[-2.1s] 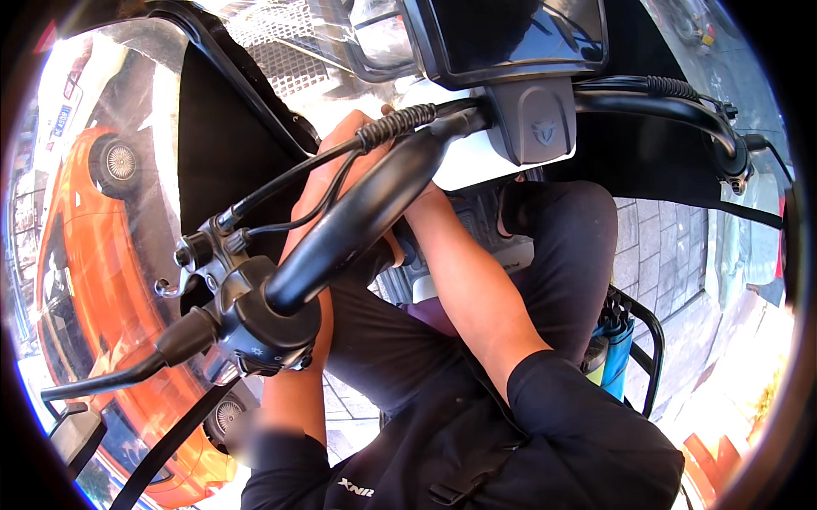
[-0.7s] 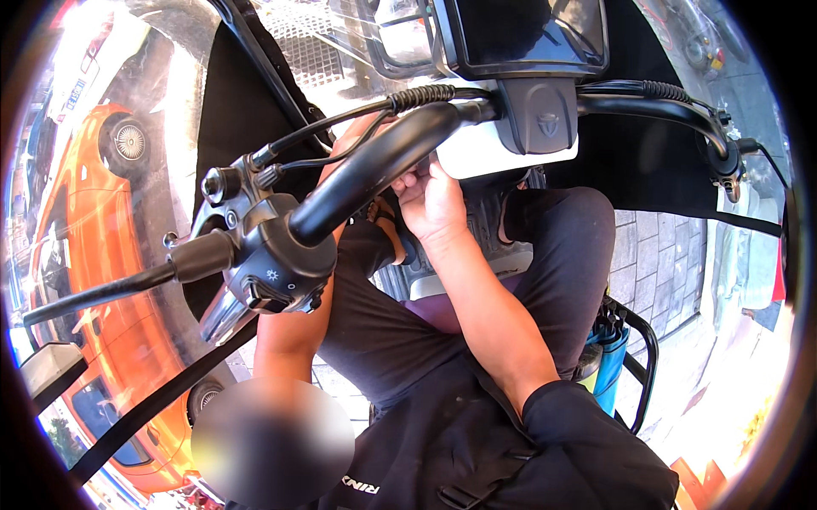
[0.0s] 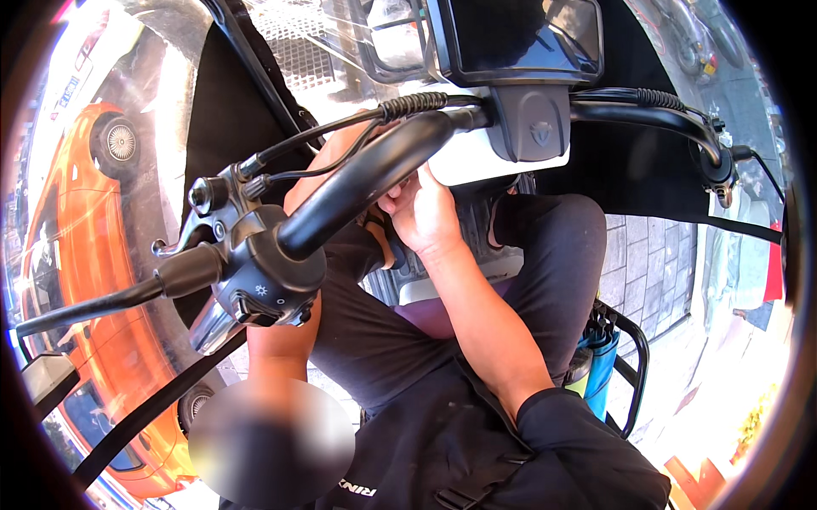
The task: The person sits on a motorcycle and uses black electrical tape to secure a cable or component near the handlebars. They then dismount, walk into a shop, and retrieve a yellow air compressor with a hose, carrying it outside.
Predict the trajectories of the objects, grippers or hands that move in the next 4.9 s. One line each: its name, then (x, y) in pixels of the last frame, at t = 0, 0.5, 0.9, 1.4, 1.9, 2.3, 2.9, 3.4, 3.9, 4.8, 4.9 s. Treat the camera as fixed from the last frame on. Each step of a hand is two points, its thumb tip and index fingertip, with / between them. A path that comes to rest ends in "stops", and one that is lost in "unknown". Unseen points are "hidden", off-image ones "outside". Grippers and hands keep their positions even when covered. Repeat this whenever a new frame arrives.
left hand: (398, 155)/(404, 143) (387, 135)/(381, 132) (398, 138)/(392, 133) (388, 124)/(382, 122) (390, 141)/(396, 121) (387, 151)/(394, 129) (390, 153)/(405, 129) (396, 153)/(400, 132) (407, 115)/(402, 93) (400, 118)/(387, 125) (398, 119)/(384, 126)
right hand: (423, 150)/(404, 151) (416, 149)/(398, 155) (412, 149)/(398, 151) (418, 127)/(394, 124) (421, 133)/(406, 136) (423, 142)/(410, 151) (425, 147)/(407, 147) (419, 150)/(410, 159) (414, 150)/(408, 161) (415, 131)/(393, 124) (412, 132)/(391, 125)

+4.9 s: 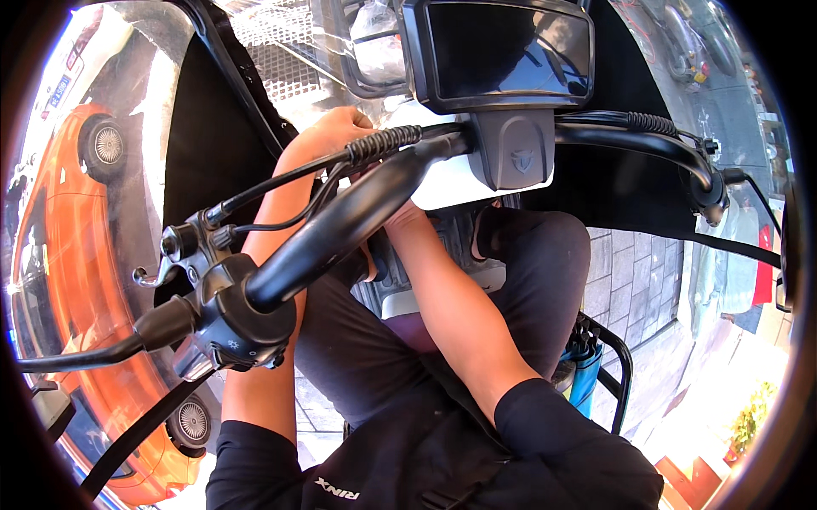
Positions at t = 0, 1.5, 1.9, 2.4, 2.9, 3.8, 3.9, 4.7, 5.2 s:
black electrical tape roll: hidden hidden hidden (356, 115) (360, 121) (359, 129) (361, 129) (380, 166) (391, 190)
left hand: (367, 140)/(354, 147) (378, 190)/(381, 161) (383, 177)/(387, 139) (366, 146)/(356, 103) (370, 137)/(364, 114) (374, 144)/(361, 129) (371, 144)/(362, 131) (358, 181)/(357, 151) (370, 198)/(365, 156)
right hand: (383, 150)/(362, 143) (408, 163)/(390, 173) (402, 169)/(388, 174) (399, 177)/(383, 173) (394, 168)/(379, 171) (393, 148)/(364, 144) (394, 148)/(365, 143) (394, 167)/(383, 173) (398, 173)/(390, 169)

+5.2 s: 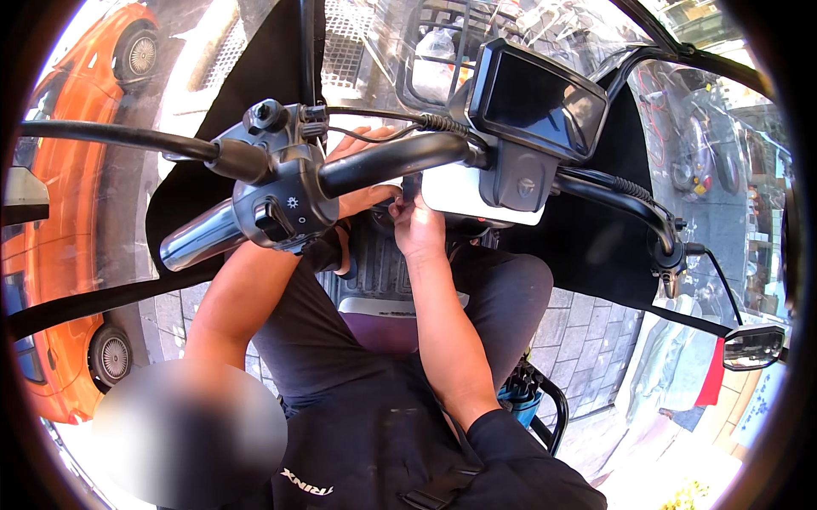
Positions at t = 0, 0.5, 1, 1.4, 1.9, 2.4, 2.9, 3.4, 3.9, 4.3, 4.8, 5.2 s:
black electrical tape roll: (407, 191) (407, 158) (406, 121) (414, 130) hidden hidden hidden hidden (401, 125) (390, 126) hidden hidden
left hand: (391, 187)/(404, 151) (400, 183)/(416, 140) (413, 143)/(398, 104) (404, 139)/(395, 128) (408, 146)/(395, 147) (402, 154)/(402, 135) (403, 159)/(402, 131) (406, 157)/(403, 123) (402, 141)/(403, 127) (405, 140)/(406, 137) (393, 145)/(389, 141) (381, 157)/(384, 152)
right hand: (419, 180)/(413, 174) (424, 171)/(411, 161) (416, 182)/(402, 176) (416, 168)/(399, 162) (410, 153)/(391, 144) (407, 172)/(403, 172) (413, 169)/(409, 166) (410, 168)/(408, 172) (404, 171)/(395, 176) (413, 146)/(399, 133) (396, 155)/(387, 151) (393, 174)/(395, 167)

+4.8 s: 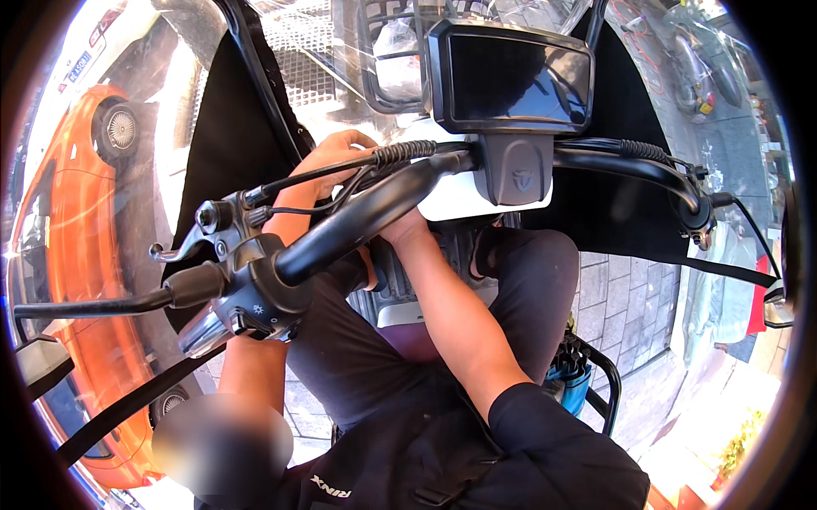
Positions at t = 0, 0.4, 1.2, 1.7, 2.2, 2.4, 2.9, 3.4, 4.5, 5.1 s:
black electrical tape roll: hidden hidden hidden hidden (388, 141) (387, 145) (395, 196) hidden hidden hidden
left hand: (381, 158)/(377, 152) (369, 177)/(372, 168) (364, 183)/(364, 169) (367, 162)/(366, 147) (384, 159)/(379, 163) (376, 157)/(371, 164) (365, 176)/(367, 160) (373, 180)/(375, 165) (364, 160)/(373, 155) (364, 173)/(372, 168)
right hand: (390, 163)/(380, 161) (391, 185)/(391, 177) (395, 165)/(381, 174) (391, 171)/(378, 184) (390, 159)/(379, 154) (396, 155)/(380, 149) (397, 178)/(392, 180) (394, 172)/(387, 176) (396, 163)/(380, 163) (398, 165)/(389, 170)

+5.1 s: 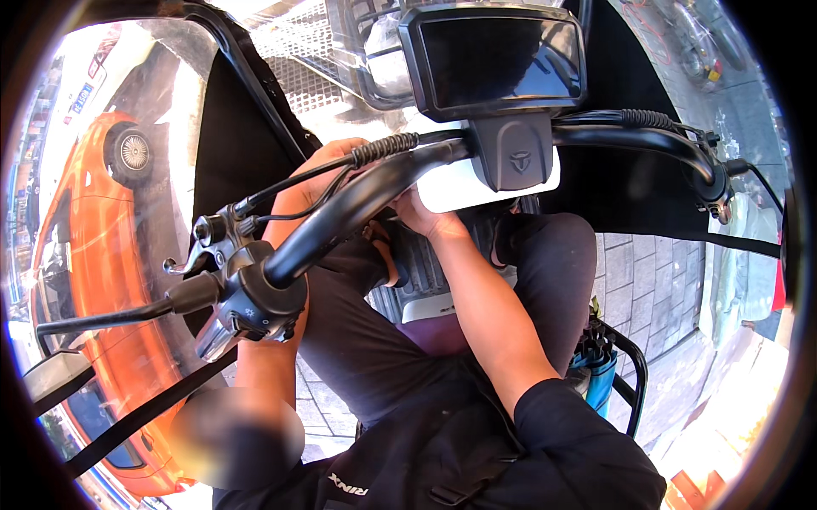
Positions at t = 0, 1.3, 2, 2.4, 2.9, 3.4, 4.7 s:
black electrical tape roll: hidden hidden (399, 189) (395, 173) (388, 151) (380, 126) hidden
left hand: (364, 173)/(373, 168) (393, 150)/(382, 161) (370, 176)/(375, 162) (376, 183)/(381, 166) (378, 182)/(386, 166) (383, 156)/(374, 148) (382, 184)/(387, 165)
right hand: (401, 161)/(393, 167) (409, 160)/(397, 157) (407, 176)/(401, 176) (400, 171)/(395, 172) (396, 172)/(388, 176) (396, 186)/(391, 196) (423, 174)/(410, 178)

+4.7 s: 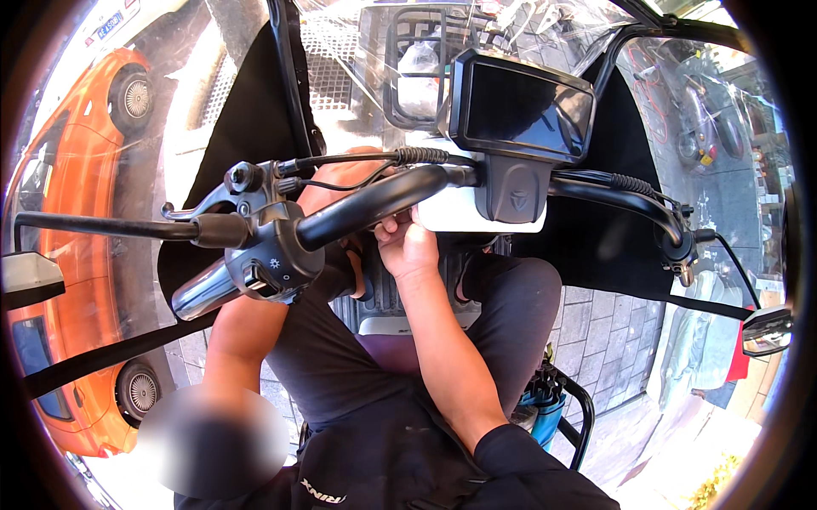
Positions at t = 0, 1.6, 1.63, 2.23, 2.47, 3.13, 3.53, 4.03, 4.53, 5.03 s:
black electrical tape roll: hidden hidden hidden hidden (405, 214) (411, 201) (413, 202) (415, 204) (406, 240) (395, 243)
left hand: (383, 194)/(393, 178) (366, 211)/(368, 198) (370, 205)/(371, 193) (391, 178)/(396, 158) (392, 199)/(405, 175) (389, 200)/(398, 189) (387, 193)/(395, 182) (399, 189)/(405, 175) (390, 168)/(401, 155) (405, 156)/(397, 147)
right hand: (420, 195)/(407, 196) (420, 186)/(401, 182) (422, 184)/(403, 178) (431, 191)/(409, 188) (430, 194)/(411, 194) (424, 199)/(413, 197) (409, 184)/(404, 188) (426, 194)/(414, 196) (414, 234)/(407, 229) (408, 238)/(402, 235)

